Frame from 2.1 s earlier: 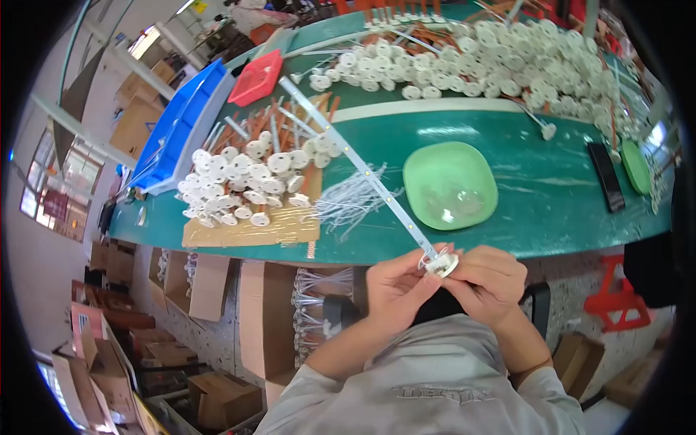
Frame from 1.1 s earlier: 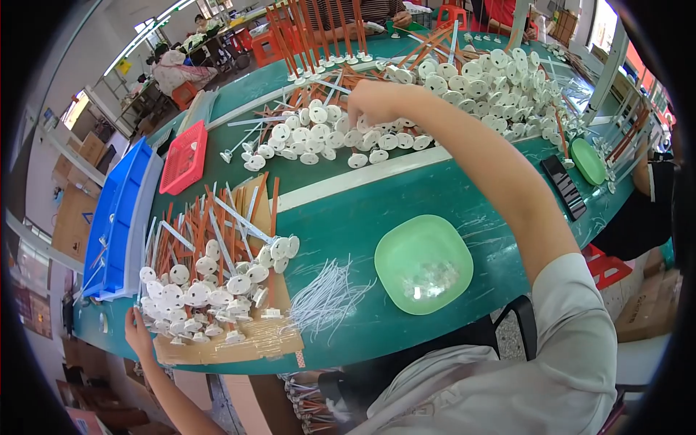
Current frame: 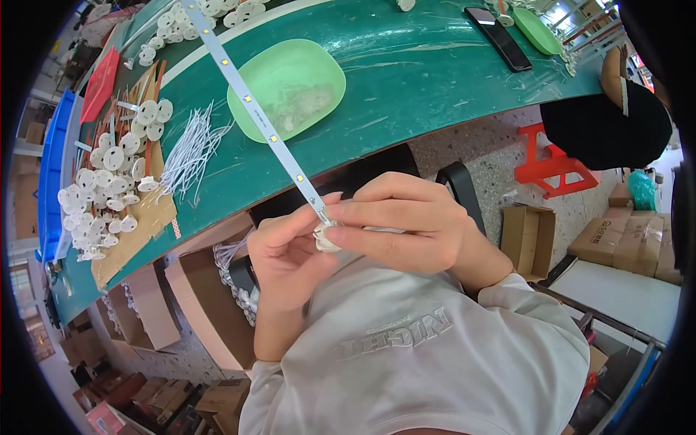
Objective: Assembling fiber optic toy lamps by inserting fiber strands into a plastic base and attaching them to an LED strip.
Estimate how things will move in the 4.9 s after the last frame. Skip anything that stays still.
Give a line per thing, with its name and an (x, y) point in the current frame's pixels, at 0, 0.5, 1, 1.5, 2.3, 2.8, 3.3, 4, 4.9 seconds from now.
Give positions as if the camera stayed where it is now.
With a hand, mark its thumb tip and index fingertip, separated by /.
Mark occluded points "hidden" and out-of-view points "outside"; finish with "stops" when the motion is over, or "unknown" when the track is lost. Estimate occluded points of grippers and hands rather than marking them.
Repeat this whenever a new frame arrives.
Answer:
LED strip with round white base: (264, 126) (254, 144) (244, 128) (286, 117) (293, 111) (269, 120) (292, 128) (328, 110) (170, 90)
left hand: (335, 255)/(322, 191) (315, 255)/(321, 198) (307, 225)/(309, 201) (249, 193)/(261, 187) (332, 232)/(329, 214) (352, 248)/(339, 186) (332, 235)/(312, 220) (161, 235)/(170, 221) (233, 163)/(220, 127)
right hand: (351, 229)/(339, 224) (353, 229)/(350, 223) (350, 213)/(343, 212) (358, 197)/(348, 189) (373, 206)/(371, 202) (360, 218)/(354, 218) (357, 224)/(354, 216) (413, 198)/(417, 184) (294, 85)/(282, 81)

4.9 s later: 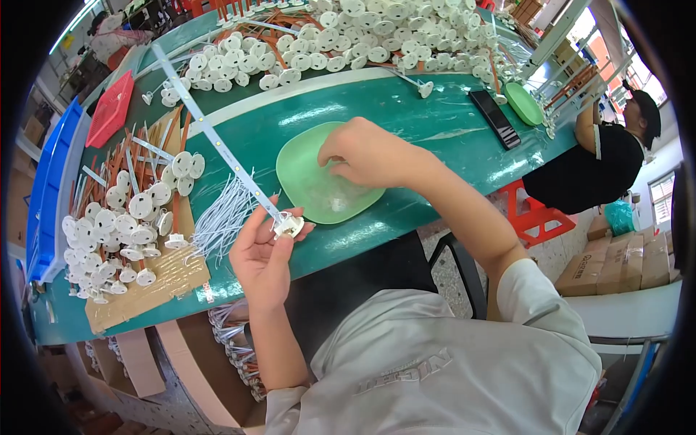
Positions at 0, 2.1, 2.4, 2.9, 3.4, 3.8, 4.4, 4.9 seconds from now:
LED strip with round white base: (223, 147) (279, 203) (317, 217) (335, 251) (379, 295) (328, 264) (40, 220) hidden
left hand: (287, 235)/(272, 197) (323, 313)/(317, 223) (315, 319)/(333, 234) (342, 327)/(339, 234) (375, 358)/(392, 279) (386, 313)/(382, 256) (51, 245)/(52, 250) (58, 300)/(55, 297)
right hand: (338, 164)/(326, 159) (388, 281)/(389, 274) (401, 292)/(407, 286) (420, 289)/(434, 289) (424, 306)/(439, 309) (402, 292)/(411, 291) (441, 208)/(444, 209) (325, 81)/(317, 69)

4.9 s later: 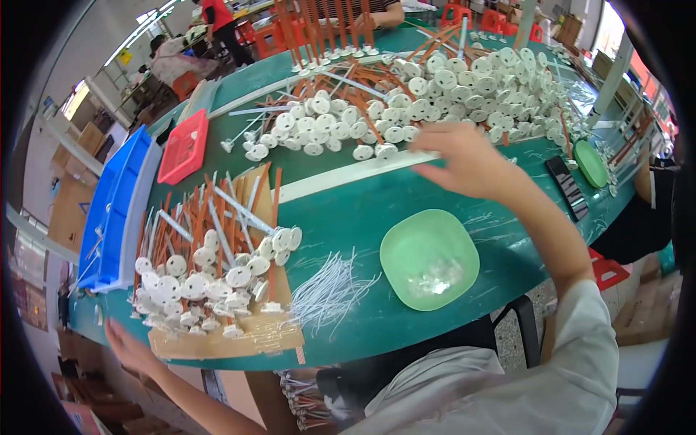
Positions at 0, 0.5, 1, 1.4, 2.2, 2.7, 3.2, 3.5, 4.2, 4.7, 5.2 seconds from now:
LED strip with round white base: hidden (405, 177) (459, 309) (466, 319) (499, 309) (461, 307) (462, 316) (468, 312) (425, 283) (433, 295) (456, 296)
left hand: (119, 328)/(114, 323) (389, 354)/(392, 339) (491, 371)/(489, 339) (495, 384)/(493, 353) (475, 370)/(476, 358) (470, 368)/(465, 354) (483, 381)/(477, 359) (481, 382)/(478, 361) (456, 362)/(449, 343) (454, 369)/(452, 334) (470, 368)/(463, 357)
right hand: (424, 168)/(417, 155) (437, 227)/(435, 214) (500, 356)/(515, 352) (503, 371)/(515, 361) (481, 369)/(481, 368) (531, 299)/(534, 297) (492, 356)/(493, 343) (506, 332)/(504, 329) (591, 291)/(594, 286) (497, 335)/(508, 326) (488, 358)/(500, 356)

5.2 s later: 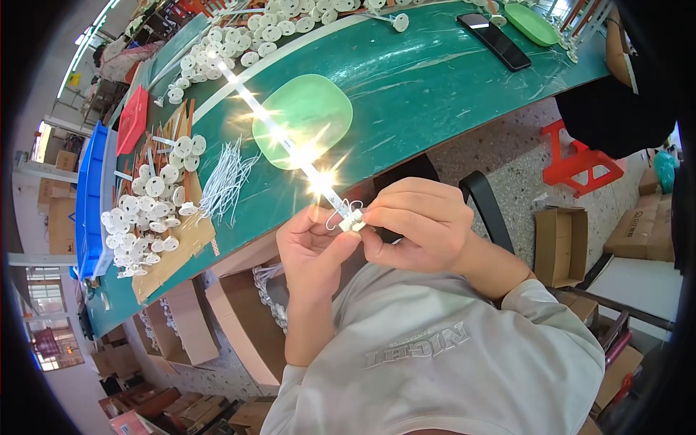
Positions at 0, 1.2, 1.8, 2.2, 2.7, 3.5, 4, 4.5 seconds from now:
LED strip with round white base: (283, 138) (197, 133) (198, 128) (200, 127) (179, 151) (278, 206) (305, 295) (316, 295)
left hand: (351, 236)/(338, 222) (275, 183)/(268, 163) (282, 183)/(268, 162) (281, 179)/(270, 162) (269, 177)/(257, 161) (251, 312)/(297, 224) (337, 328)/(300, 224) (361, 328)/(334, 238)
right hand: (367, 220)/(371, 212) (327, 155)/(315, 143) (307, 134)/(301, 131) (304, 117)/(295, 114) (356, 179)/(354, 169) (384, 257)/(396, 249) (393, 263)/(410, 254) (396, 269)/(409, 263)

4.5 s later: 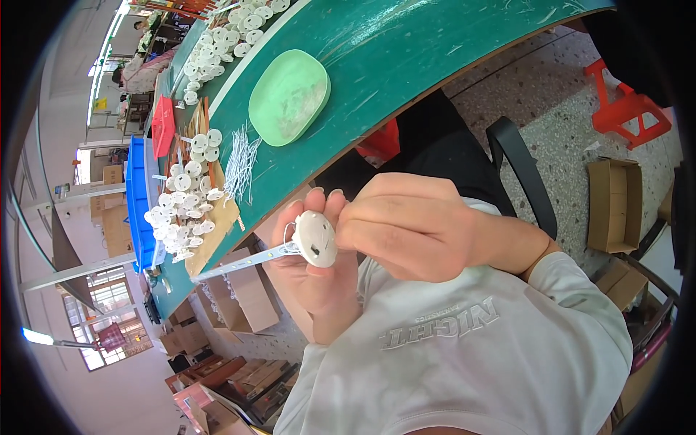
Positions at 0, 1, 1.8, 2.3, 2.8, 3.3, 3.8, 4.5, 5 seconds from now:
LED strip with round white base: hidden hidden hidden (163, 26) (279, 117) (277, 126) (235, 142) (207, 156) (213, 181)
left hand: (311, 290)/(285, 204) (172, 263)/(174, 265) (215, 242)/(230, 245) (216, 229)/(224, 231) (317, 197)/(322, 155) (350, 204)/(346, 164) (295, 189)/(289, 161) (256, 175)/(255, 155) (255, 195)/(260, 154)
right hand: (354, 231)/(350, 225) (369, 128)/(366, 126) (238, 6)/(240, 4) (205, 22)/(211, 8) (316, 154)/(310, 132) (364, 187)/(357, 176) (319, 166)/(308, 157) (291, 106)/(286, 105) (294, 176)/(283, 168)

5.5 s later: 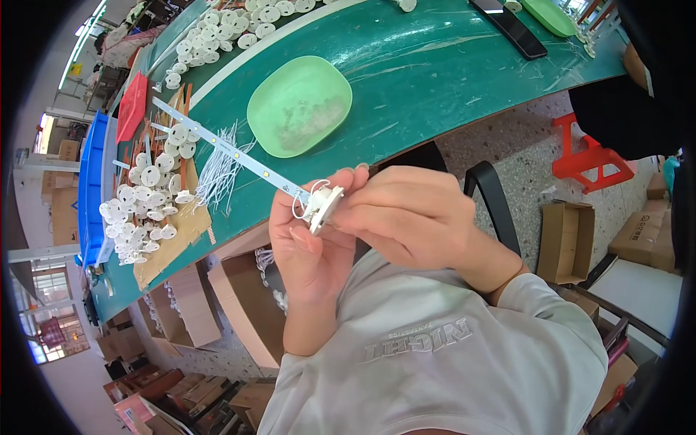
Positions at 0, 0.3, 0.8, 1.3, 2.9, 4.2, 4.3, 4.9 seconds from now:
LED strip with round white base: (241, 159) (236, 153) (234, 171) (245, 168) hidden hidden hidden hidden
left hand: (295, 245)/(316, 183) (315, 222)/(320, 170) (305, 217)/(315, 175) (299, 203)/(318, 155) (202, 236)/(254, 226) (513, 270)/(508, 266) (517, 269)/(510, 266) (506, 267)/(503, 261)
right hand: (353, 218)/(346, 211) (349, 205)/(348, 204) (349, 192)/(348, 193) (351, 190)/(351, 189) (272, 303)/(262, 290) (287, 366)/(293, 361) stops

